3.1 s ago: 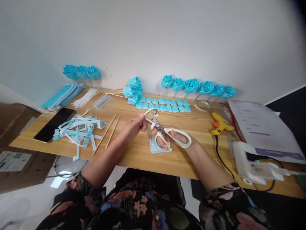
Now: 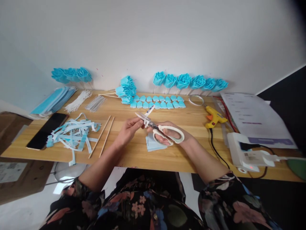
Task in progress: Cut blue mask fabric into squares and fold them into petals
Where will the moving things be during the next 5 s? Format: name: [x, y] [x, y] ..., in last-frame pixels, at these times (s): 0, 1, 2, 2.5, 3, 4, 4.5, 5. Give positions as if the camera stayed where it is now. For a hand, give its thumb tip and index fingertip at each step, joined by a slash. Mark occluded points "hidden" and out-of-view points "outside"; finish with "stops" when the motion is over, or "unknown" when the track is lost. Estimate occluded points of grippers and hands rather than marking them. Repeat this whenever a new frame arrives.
white-handled scissors: [160, 130] [158, 130] [161, 128] [160, 129] [153, 137] [158, 131] [160, 130] [161, 128]
left hand: [144, 121]/[148, 124] [137, 114]/[142, 124] [142, 121]/[144, 129] [137, 122]/[148, 118] [140, 115]/[145, 117] [137, 116]/[141, 124] [140, 120]/[145, 129] [139, 118]/[147, 126]
right hand: [162, 133]/[148, 134] [164, 130]/[148, 134] [166, 126]/[152, 135] [165, 130]/[150, 134] [152, 143]/[143, 138] [164, 132]/[148, 135] [167, 130]/[149, 136] [167, 128]/[152, 134]

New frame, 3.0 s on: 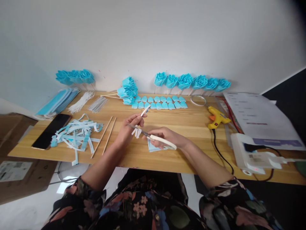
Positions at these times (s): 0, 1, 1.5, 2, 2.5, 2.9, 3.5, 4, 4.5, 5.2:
white-handled scissors: [154, 137] [160, 131] [161, 131] [163, 129] [160, 130] [159, 133] [159, 131] [159, 130] [158, 127] [158, 126]
thin white tape roll: [145, 112] [144, 113] [146, 115] [147, 113] [148, 112] [143, 111] [141, 110] [140, 109] [134, 108] [131, 107]
left hand: [142, 116]/[146, 117] [139, 116]/[143, 125] [141, 120]/[146, 129] [140, 119]/[149, 126] [143, 119]/[146, 122] [139, 113]/[141, 118] [133, 110]/[137, 121] [130, 108]/[137, 119] [125, 107]/[139, 108] [123, 105]/[128, 115]
right hand: [153, 144]/[144, 138] [166, 133]/[149, 136] [169, 130]/[150, 136] [169, 128]/[154, 134] [162, 131]/[150, 133] [157, 141]/[146, 134] [165, 133]/[148, 135] [164, 131]/[149, 133] [160, 129]/[149, 128] [160, 127]/[149, 127]

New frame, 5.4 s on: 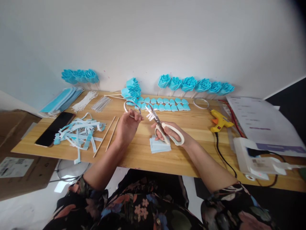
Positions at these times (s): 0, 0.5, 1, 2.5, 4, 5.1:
white-handled scissors: [162, 127] [160, 129] [159, 127] [157, 130] [168, 126] [164, 131]
thin white tape roll: [132, 109] [132, 113] [133, 112] [134, 114] [146, 114] [149, 116]
left hand: [132, 109]/[132, 115] [144, 114]/[142, 116] [144, 117]/[141, 121] [145, 115]/[140, 121] [141, 116]/[145, 115] [143, 116]/[144, 126]
right hand: [164, 128]/[152, 128] [161, 132]/[150, 130] [159, 130]/[151, 128] [157, 133]/[148, 130] [175, 124]/[155, 129] [169, 130]/[152, 137]

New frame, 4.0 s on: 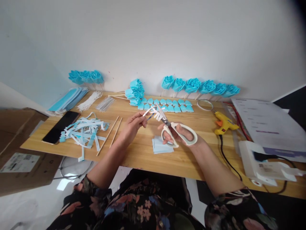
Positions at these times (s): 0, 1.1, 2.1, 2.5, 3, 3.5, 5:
white-handled scissors: [171, 127] [167, 132] [172, 131] [171, 137] [233, 169] [226, 154] [174, 137]
thin white tape roll: [149, 114] [152, 116] [152, 112] [153, 113] [194, 120] [195, 124] [195, 124]
left hand: [144, 116]/[149, 115] [147, 116]/[147, 126] [149, 118]/[147, 127] [151, 118]/[153, 124] [198, 129]/[197, 131] [206, 161]/[203, 153] [164, 149]/[165, 144]
right hand: [178, 125]/[158, 130] [173, 131]/[155, 137] [174, 128]/[160, 136] [167, 149]/[155, 140] [232, 179]/[217, 161] [237, 158]/[207, 146] [199, 133]/[192, 128]

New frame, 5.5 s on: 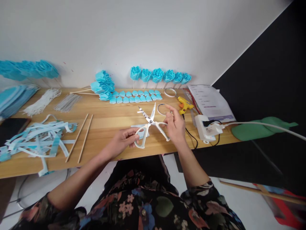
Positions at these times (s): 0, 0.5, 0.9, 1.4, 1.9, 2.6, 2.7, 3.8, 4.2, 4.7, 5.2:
white-handled scissors: [151, 124] [150, 123] [149, 123] [149, 124] [151, 127] [165, 115] [164, 115] [171, 115] stops
mask fabric square: [139, 131] [139, 131] [139, 131] [139, 131] [139, 131] [139, 131] [139, 131] [136, 113] [126, 106] [129, 109] [129, 108]
left hand: [140, 136]/[144, 131] [142, 136]/[145, 131] [142, 136]/[145, 131] [142, 136]/[145, 132] [144, 135]/[146, 135] [153, 112]/[155, 114] [150, 110]/[151, 111] [139, 114]/[139, 112] [132, 107]/[132, 107] [134, 110]/[134, 110] [132, 107]/[136, 110]
right hand: [167, 112]/[165, 107] [157, 117]/[154, 119] [155, 118]/[153, 122] [152, 122]/[149, 121] [165, 129]/[160, 125] [178, 116]/[175, 114] [176, 117]/[172, 114] [143, 108]/[139, 106] [143, 110]/[138, 106] [138, 113]/[137, 113] [139, 111]/[139, 111]

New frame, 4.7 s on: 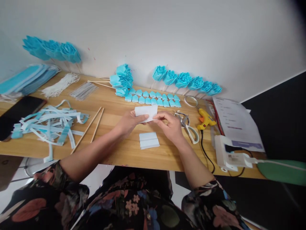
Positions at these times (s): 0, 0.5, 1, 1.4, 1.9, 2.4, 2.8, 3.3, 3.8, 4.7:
mask fabric square: [146, 114] [147, 112] [147, 112] [149, 114] [153, 110] [152, 110] [153, 110] [149, 110] [151, 110] [148, 112]
left hand: [151, 115]/[151, 114] [150, 112]/[152, 115] [151, 116]/[149, 112] [150, 119]/[151, 111] [153, 116]/[153, 115] [151, 114]/[150, 119] [151, 113]/[151, 118] [148, 111]/[148, 114] [150, 113]/[149, 118] [152, 115]/[148, 121]
right hand: [154, 119]/[153, 119] [155, 117]/[155, 117] [155, 117]/[156, 112] [153, 119]/[153, 105] [154, 118]/[154, 106] [153, 118]/[153, 107] [154, 117]/[154, 108] [161, 118]/[157, 104] [153, 120]/[150, 121] [154, 118]/[154, 119]

